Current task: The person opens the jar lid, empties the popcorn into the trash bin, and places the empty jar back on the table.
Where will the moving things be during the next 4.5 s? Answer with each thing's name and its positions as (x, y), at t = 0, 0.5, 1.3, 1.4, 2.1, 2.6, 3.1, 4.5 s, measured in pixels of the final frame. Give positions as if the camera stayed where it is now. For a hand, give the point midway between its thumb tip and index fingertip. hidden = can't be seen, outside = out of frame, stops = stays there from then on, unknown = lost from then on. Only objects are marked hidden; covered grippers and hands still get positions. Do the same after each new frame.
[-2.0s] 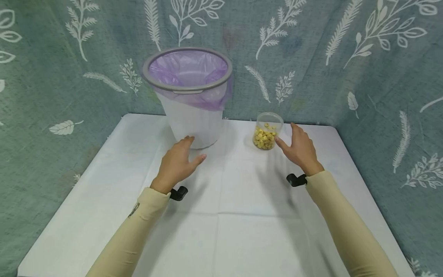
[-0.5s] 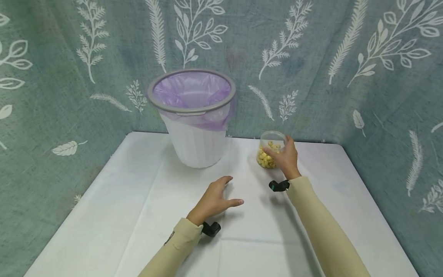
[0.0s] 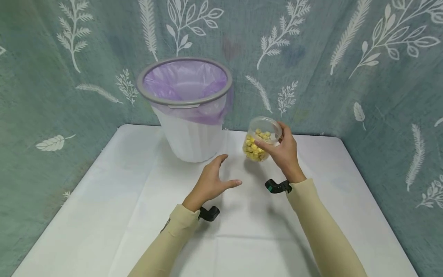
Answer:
clear plastic jar: (260, 142) (245, 150) (242, 150) (242, 151) (238, 147) (241, 147) (243, 156) (238, 144)
clear round jar lid: (266, 129) (250, 137) (247, 140) (248, 141) (242, 136) (246, 136) (246, 141) (241, 131)
yellow popcorn: (257, 147) (240, 156) (239, 155) (239, 155) (235, 153) (237, 153) (240, 163) (235, 150)
left hand: (226, 168) (228, 156) (234, 157) (234, 158) (230, 156) (231, 155) (232, 162) (229, 154)
right hand: (257, 132) (244, 140) (241, 143) (242, 143) (247, 138) (246, 138) (248, 140) (249, 135)

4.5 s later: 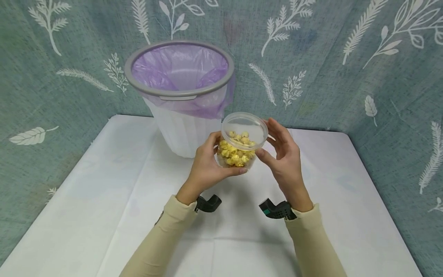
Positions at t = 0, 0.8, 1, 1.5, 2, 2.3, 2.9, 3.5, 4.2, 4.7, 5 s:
clear plastic jar: (240, 143) (245, 154) (243, 149) (244, 146) (245, 154) (244, 144) (245, 149) (239, 151) (235, 149) (231, 149) (224, 147)
clear round jar lid: (244, 130) (249, 140) (248, 135) (251, 133) (251, 138) (249, 133) (252, 136) (288, 128) (283, 161) (281, 162) (274, 167)
yellow popcorn: (237, 150) (242, 162) (240, 156) (239, 152) (240, 160) (239, 151) (240, 156) (236, 158) (232, 156) (227, 156) (220, 155)
left hand: (230, 152) (232, 161) (231, 156) (234, 155) (233, 159) (233, 154) (234, 157) (226, 159) (222, 156) (217, 158) (210, 155)
right hand: (254, 133) (253, 137) (254, 135) (248, 136) (249, 136) (249, 135) (249, 136) (283, 131) (279, 156) (278, 155) (264, 126)

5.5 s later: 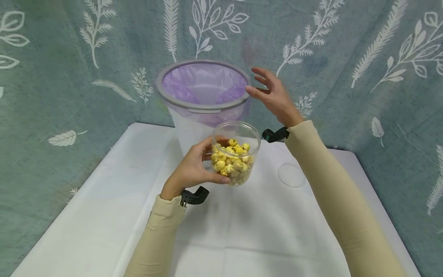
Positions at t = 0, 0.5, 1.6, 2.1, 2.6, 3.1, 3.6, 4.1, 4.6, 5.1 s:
clear plastic jar: (234, 153) (227, 151) (179, 74) (188, 49) (196, 54) (196, 57) (198, 60) (200, 64) (206, 64) (207, 66)
yellow popcorn: (231, 161) (225, 159) (178, 87) (180, 54) (190, 57) (191, 59) (195, 63) (196, 67) (200, 67) (205, 75)
left hand: (221, 160) (215, 157) (168, 87) (171, 56) (177, 56) (178, 55) (179, 57) (181, 58) (186, 60) (189, 60)
right hand: (241, 79) (231, 82) (233, 82) stops

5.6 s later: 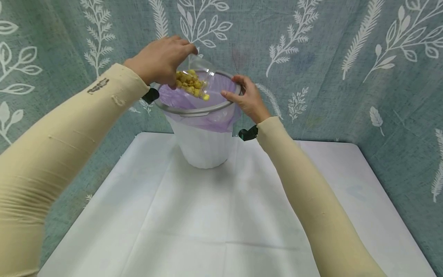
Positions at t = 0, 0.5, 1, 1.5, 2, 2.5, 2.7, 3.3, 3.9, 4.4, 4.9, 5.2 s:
clear plastic jar: (195, 75) (197, 73) (199, 72) (202, 72) (205, 69) (204, 68) (205, 66) (205, 68) (205, 69) (200, 63) (199, 53) (197, 47)
yellow popcorn: (190, 83) (192, 81) (201, 88) (198, 88) (199, 84) (196, 81) (197, 78) (196, 80) hidden hidden hidden hidden
left hand: (177, 71) (181, 68) (179, 67) (183, 65) (189, 58) (192, 56) (194, 53) (197, 55) (198, 57) (186, 52) (181, 56) (178, 55)

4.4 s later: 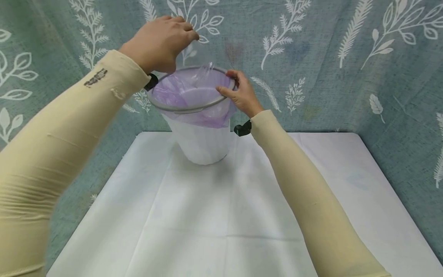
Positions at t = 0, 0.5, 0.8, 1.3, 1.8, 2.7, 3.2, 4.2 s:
clear plastic jar: (190, 59) (188, 50) (185, 43) (169, 39) (172, 49) (212, 140) (235, 181) (239, 200)
left hand: (176, 49) (170, 53) (168, 52) (162, 52) (163, 59) (199, 150) (221, 188) (226, 206)

